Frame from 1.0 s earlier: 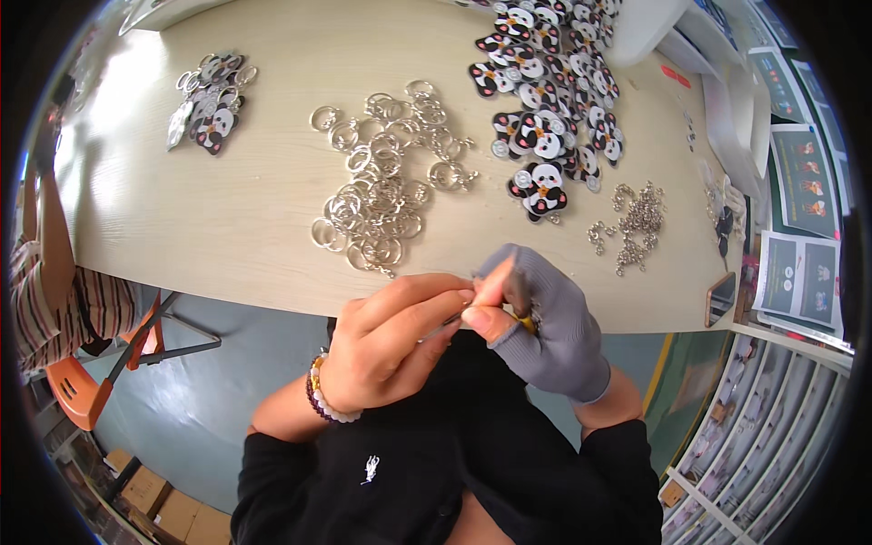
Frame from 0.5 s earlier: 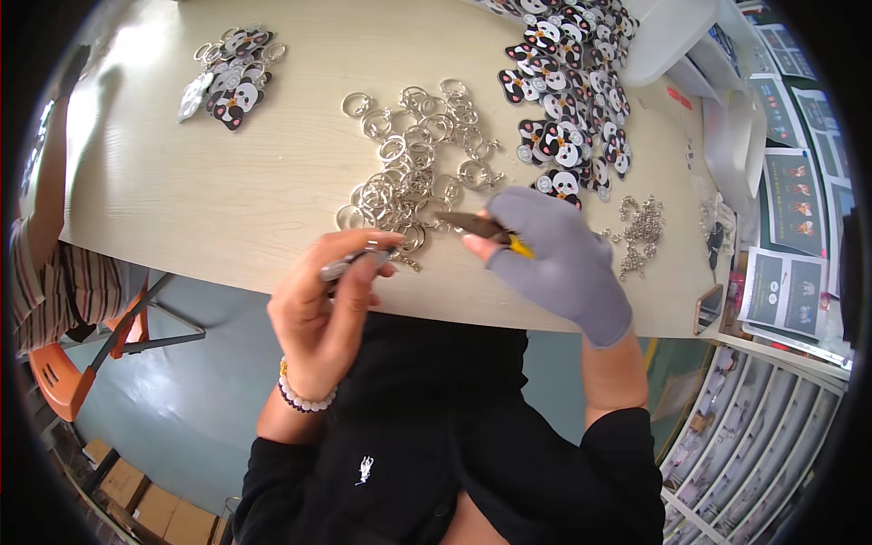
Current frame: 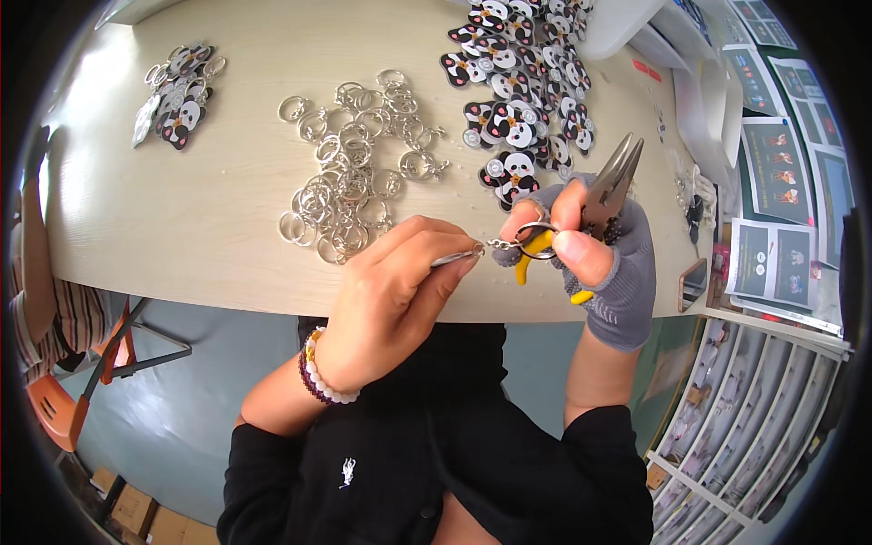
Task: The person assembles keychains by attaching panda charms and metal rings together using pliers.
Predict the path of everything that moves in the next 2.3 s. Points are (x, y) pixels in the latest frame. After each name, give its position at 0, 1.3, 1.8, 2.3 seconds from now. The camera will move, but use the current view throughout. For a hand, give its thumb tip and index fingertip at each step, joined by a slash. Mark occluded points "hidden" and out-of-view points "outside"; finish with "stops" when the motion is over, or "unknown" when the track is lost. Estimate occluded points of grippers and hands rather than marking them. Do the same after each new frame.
yellow-handled pliers: (597, 215) (522, 285) (501, 283) (569, 220)
panda charm: (450, 258) (437, 290) (451, 290) (147, 135)
metal key ring with chain: (534, 240) hidden hidden (181, 120)
left hand: (462, 265)/(469, 246) (438, 261)/(461, 234) (448, 270)/(468, 246) (154, 147)/(144, 98)
right hand: (559, 238)/(565, 234) (514, 320)/(513, 223) (504, 313)/(503, 245) (566, 238)/(577, 216)

